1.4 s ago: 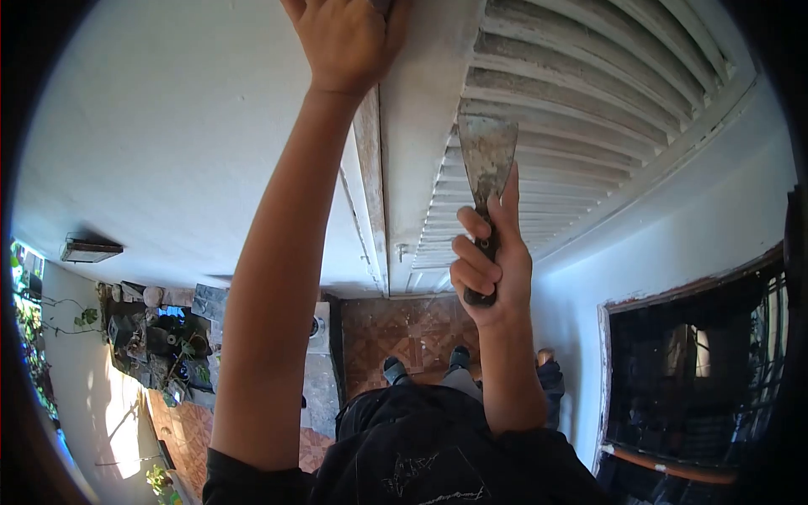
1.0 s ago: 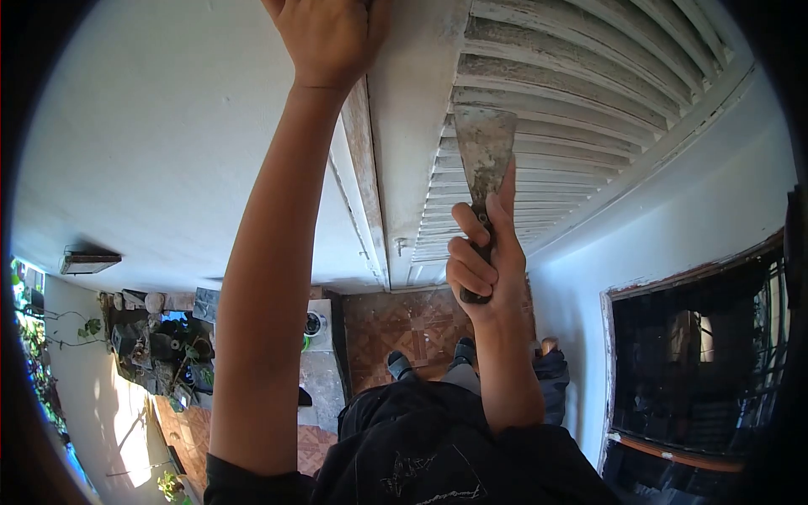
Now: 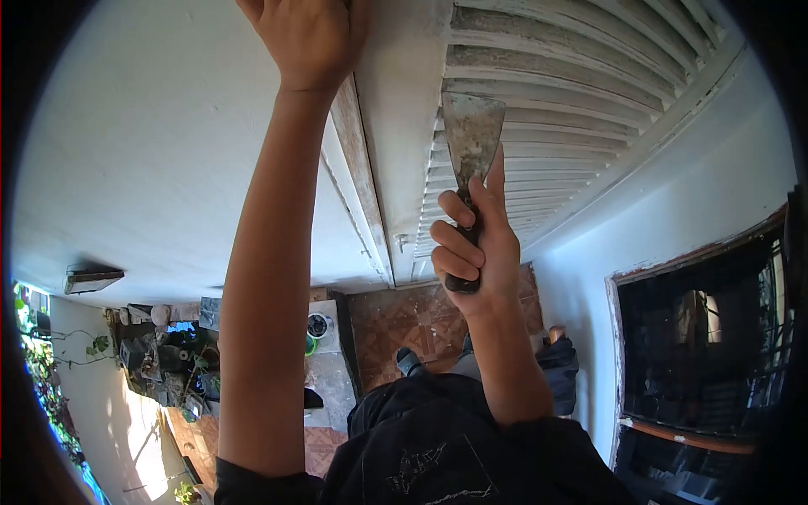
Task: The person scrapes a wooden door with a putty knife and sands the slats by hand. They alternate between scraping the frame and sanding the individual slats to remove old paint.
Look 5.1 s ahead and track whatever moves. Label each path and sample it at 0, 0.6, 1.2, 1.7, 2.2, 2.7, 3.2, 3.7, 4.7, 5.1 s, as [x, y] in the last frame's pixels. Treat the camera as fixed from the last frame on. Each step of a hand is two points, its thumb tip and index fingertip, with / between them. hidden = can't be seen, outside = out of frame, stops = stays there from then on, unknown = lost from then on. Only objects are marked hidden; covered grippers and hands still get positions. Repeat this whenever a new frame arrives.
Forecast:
black-handled putty knife: [470, 179] [477, 163] [481, 176] [483, 185] [483, 180] [480, 168] [484, 178] [483, 176] [526, 208] [500, 174]
right hand: [484, 176]/[491, 134] [488, 168]/[499, 134] [490, 181]/[499, 143] [496, 186]/[500, 144] [499, 182]/[502, 140] [492, 168]/[496, 129] [495, 181]/[500, 140] [494, 176]/[503, 140] [527, 226]/[532, 182] [508, 179]/[518, 126]

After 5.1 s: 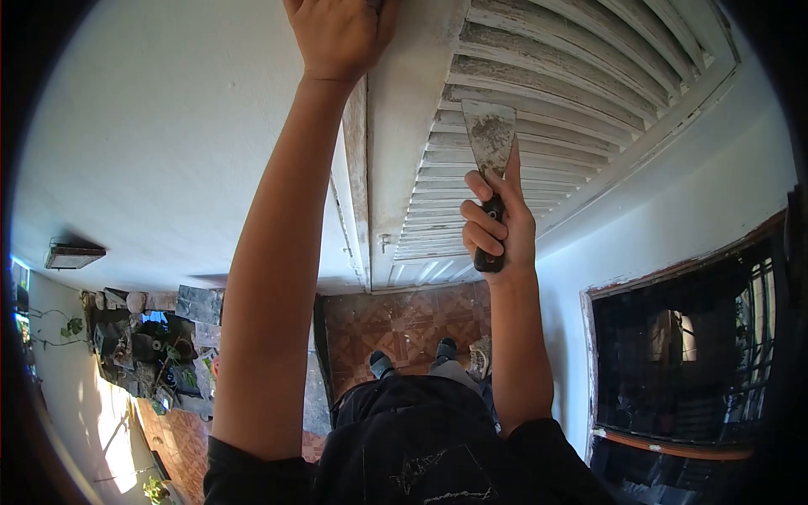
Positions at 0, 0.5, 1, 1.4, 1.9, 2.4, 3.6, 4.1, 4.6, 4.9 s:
folded reddish-brown sandpaper: hidden hidden hidden outside [303, 45] [361, 207] [432, 113] [435, 106] stops
black-handled putty knife: [490, 173] [487, 167] [459, 237] [470, 297] [556, 222] [569, 252] [485, 167] [487, 164] [487, 157] [482, 158]
left hand: outside outside outside outside [338, 52]/[330, 19] [366, 211]/[373, 213] [457, 107]/[453, 125] [456, 106]/[453, 126] [455, 102]/[452, 121] [457, 99]/[451, 114]
right hand: [497, 176]/[509, 132] [490, 169]/[499, 127] [462, 236]/[464, 206] [471, 303]/[478, 272] [547, 238]/[563, 200] [574, 249]/[574, 211] [479, 147]/[477, 159] [478, 144]/[479, 156] [480, 141]/[478, 151] [478, 138]/[477, 148]

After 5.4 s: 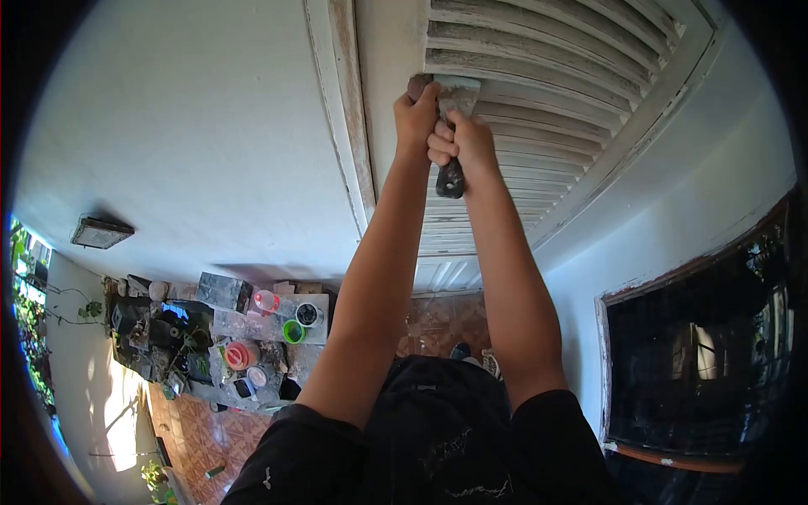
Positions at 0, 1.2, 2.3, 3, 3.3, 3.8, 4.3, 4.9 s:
folded reddish-brown sandpaper: [418, 87] [420, 91] [421, 97] [420, 110] [423, 110] [424, 100] [426, 97] [428, 106]
black-handled putty knife: [453, 125] [456, 128] [461, 131] [462, 140] [462, 140] [463, 133] [465, 130] [468, 139]
left hand: [433, 87]/[434, 105] [437, 92]/[437, 110] [437, 93]/[439, 112] [437, 99]/[439, 119] [439, 101]/[441, 120] [442, 96]/[444, 115] [443, 95]/[446, 115] [446, 102]/[450, 120]
right hand: [447, 112]/[447, 122] [451, 115]/[449, 125] [455, 117]/[456, 136] [456, 121]/[458, 138] [456, 124]/[455, 140] [459, 118]/[454, 128] [461, 122]/[457, 130] [464, 126]/[458, 133]

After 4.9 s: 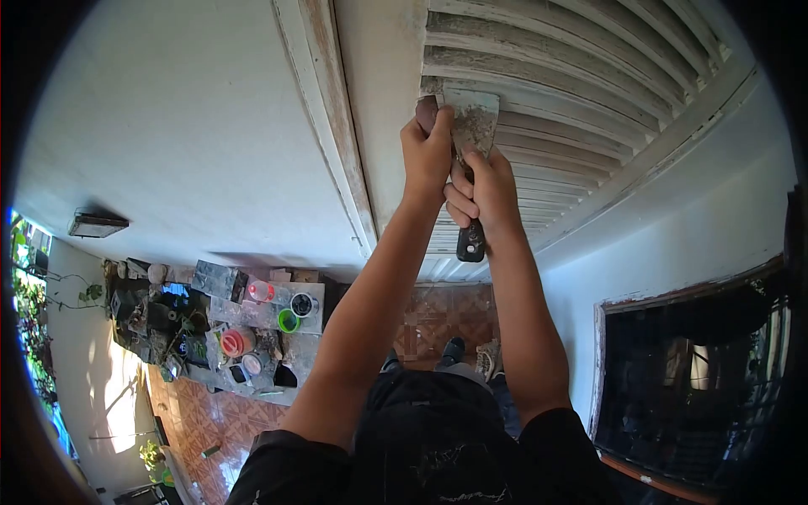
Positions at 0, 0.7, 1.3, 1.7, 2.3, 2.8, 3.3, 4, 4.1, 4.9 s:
folded reddish-brown sandpaper: [427, 114] [430, 116] [432, 109] [436, 116] [437, 126] [430, 154] [312, 399] [408, 130] [402, 95] outside
black-handled putty knife: [471, 160] [474, 164] [478, 156] [481, 161] [483, 170] [476, 181] [525, 368] [501, 148] [511, 142] [493, 116]
left hand: [448, 110]/[452, 131] [451, 105]/[452, 130] [453, 109]/[455, 128] [456, 105]/[459, 126] [457, 115]/[458, 135] [448, 151]/[447, 175] [324, 390]/[323, 399] [423, 115]/[409, 122] [419, 72]/[410, 57] outside
right hand: [467, 144]/[458, 153] [470, 140]/[465, 161] [474, 142]/[466, 152] [479, 138]/[472, 150] [478, 154]/[471, 162] [471, 176]/[462, 188] [518, 380]/[530, 358] [525, 183]/[515, 144] [537, 177]/[525, 136] [535, 141]/[506, 108]

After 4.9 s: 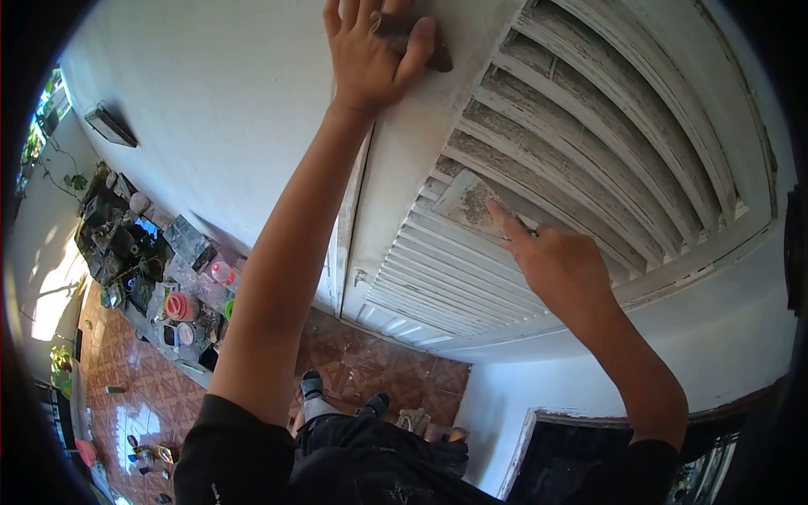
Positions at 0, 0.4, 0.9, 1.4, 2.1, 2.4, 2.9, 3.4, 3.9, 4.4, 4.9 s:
folded reddish-brown sandpaper: [414, 40] [424, 48] [439, 68] [444, 71] [444, 70] [443, 70] [443, 70] hidden hidden hidden [433, 58]
black-handled putty knife: [490, 216] [498, 222] [492, 218] [504, 227] [489, 218] [490, 220] [508, 229] [492, 217] [490, 210] [494, 218] [517, 228]
right hand: [518, 253]/[505, 213] [522, 253]/[512, 213] [528, 252]/[512, 215] [538, 252]/[512, 215] [536, 250]/[511, 213] [530, 251]/[511, 214] [541, 252]/[519, 220] [531, 245]/[513, 207] [532, 243]/[508, 206] [518, 246]/[503, 206] [533, 259]/[526, 218]

